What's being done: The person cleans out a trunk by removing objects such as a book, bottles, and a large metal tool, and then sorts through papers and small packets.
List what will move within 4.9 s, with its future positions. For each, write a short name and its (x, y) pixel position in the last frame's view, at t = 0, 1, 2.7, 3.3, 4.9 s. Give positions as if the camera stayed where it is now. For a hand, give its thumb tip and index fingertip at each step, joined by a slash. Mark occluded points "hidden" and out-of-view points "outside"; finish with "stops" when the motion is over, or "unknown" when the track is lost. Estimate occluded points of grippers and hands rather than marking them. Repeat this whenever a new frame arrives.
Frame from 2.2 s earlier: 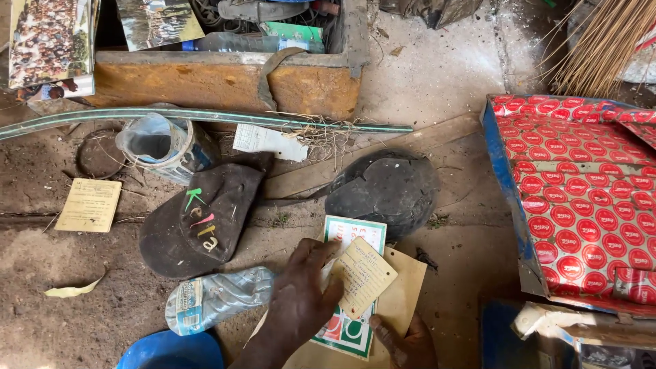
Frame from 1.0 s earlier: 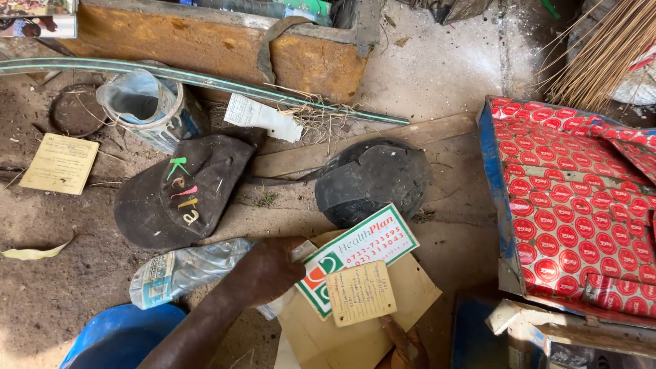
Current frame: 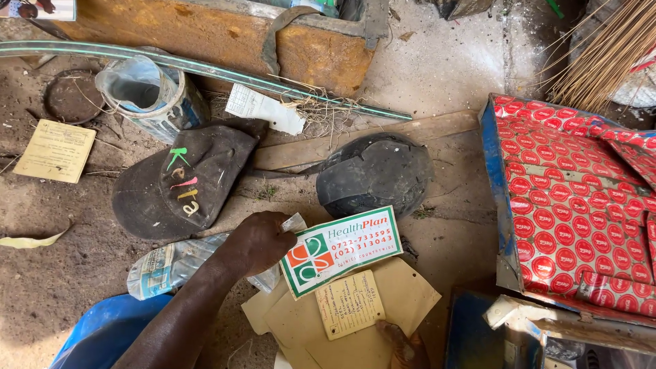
HealthPlan sticker: (340, 250) (346, 260) hidden outside hidden
stack of large tan cards: (346, 323) (346, 321) hidden outside outside
bunch of small plastic packets: (275, 261) (278, 266) (334, 265) (356, 298) (360, 305)
left hand: (287, 232)/(289, 240) (297, 240)/(293, 233) (318, 250)/(330, 231) (353, 263)/(354, 266) (341, 330)/(334, 271)

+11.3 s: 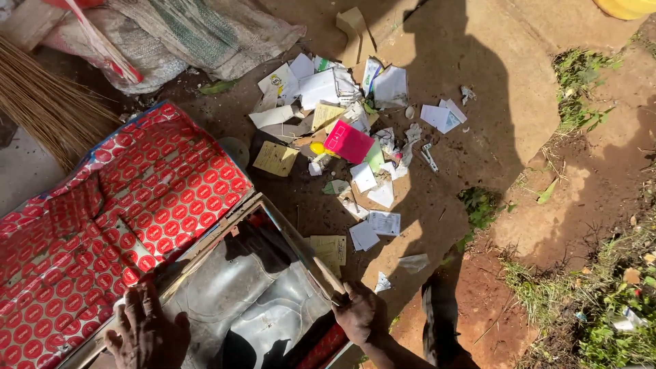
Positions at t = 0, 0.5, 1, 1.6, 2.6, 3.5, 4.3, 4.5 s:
bunch of yellow printed cards: (327, 252) (327, 252) (327, 252) (327, 252) (416, 272) (397, 288) (393, 288) (391, 290)
small white printed card: (384, 222) (384, 222) (384, 222) (384, 222) (384, 222) (384, 222) (379, 214) (371, 220)
right hand: (329, 299)/(344, 290) (326, 312)/(327, 291) (335, 237)/(328, 223) (356, 252)/(343, 245) (445, 284)/(435, 255) (396, 247)/(399, 232) (384, 215)/(388, 209) (377, 221)/(384, 219)

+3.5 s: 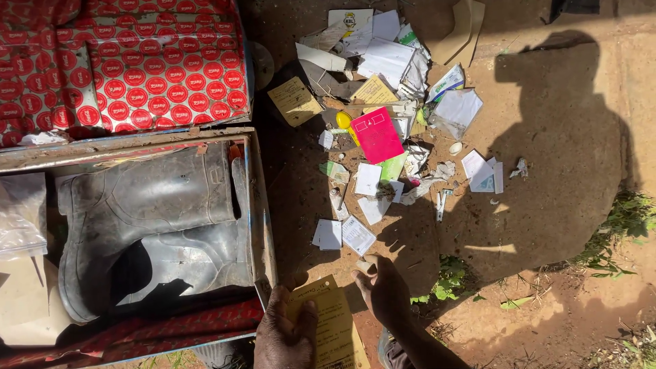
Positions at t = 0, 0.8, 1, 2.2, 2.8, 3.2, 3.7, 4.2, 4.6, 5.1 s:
bunch of yellow printed cards: (330, 328) (325, 326) (322, 327) (306, 315) (312, 307) hidden hidden hidden hidden hidden
small white printed card: (358, 236) (361, 228) (350, 228) (323, 226) (322, 244) (275, 263) (215, 286) stops
pink booklet: (377, 135) (377, 135) (377, 135) (377, 135) (377, 135) (377, 135) (378, 129) (380, 139) (380, 197) (351, 266)
left hand: (310, 302)/(307, 281) (305, 305)/(310, 284) (299, 305)/(305, 283) (283, 299)/(283, 268) (272, 285)/(281, 261) (191, 295)/(145, 266) (240, 280)/(220, 239) (308, 269)/(306, 247) (334, 269)/(301, 235) (365, 294)/(322, 235)
right hand: (355, 272)/(368, 258) (364, 233)/(372, 230) (354, 235)/(363, 236) (323, 234)/(336, 242) (328, 272)/(341, 244) (220, 256)/(220, 247) (347, 164)/(358, 152) (379, 143)/(381, 143) (380, 210)/(378, 215) (363, 265)/(347, 256)

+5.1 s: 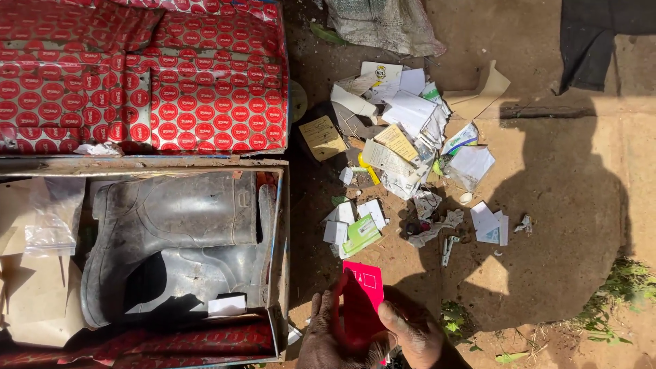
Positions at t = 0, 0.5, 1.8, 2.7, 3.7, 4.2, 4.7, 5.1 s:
pink booklet: (362, 302) (362, 309) (363, 294) (359, 297) (212, 311) (210, 310) (208, 309) (298, 302)
left hand: (383, 335)/(343, 271) (404, 349)/(358, 290) (337, 287)/(342, 265) (362, 309)/(344, 276) (345, 351)/(336, 327) unknown
right hand: (383, 306)/(365, 294) (377, 319)/(357, 289) (400, 293)/(379, 281) (401, 291)/(365, 281) (263, 312)/(256, 315) (298, 319)/(337, 298) (294, 316)/(315, 276) (320, 292)/(261, 279)

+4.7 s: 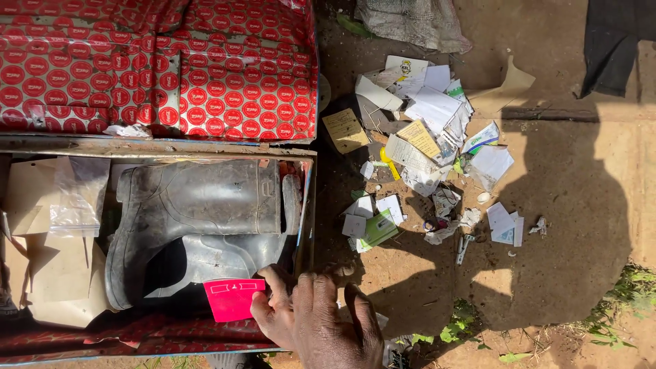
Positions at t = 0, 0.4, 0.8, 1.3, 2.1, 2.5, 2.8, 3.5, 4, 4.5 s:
pink booklet: (235, 299) (336, 296) (306, 297) (340, 293) (349, 294) (337, 301) (335, 300) (363, 303) (358, 307) (305, 315)
left hand: (267, 285)/(261, 284) (380, 303)/(299, 245) (330, 273)/(293, 241) (317, 269)/(290, 247) (329, 280)/(332, 260) (326, 272)/(332, 257) (323, 271)/(333, 262) (327, 283)/(352, 280) (319, 284)/(340, 280) (269, 274)/(290, 270)
right hand: (317, 309)/(341, 270) (364, 286)/(300, 271) (348, 303)/(318, 269) (345, 301)/(337, 282) (378, 276)/(385, 246) (395, 286)/(402, 257) (387, 292)/(393, 271) (403, 291)/(405, 273) (404, 291)/(412, 259) (345, 294)/(348, 269)

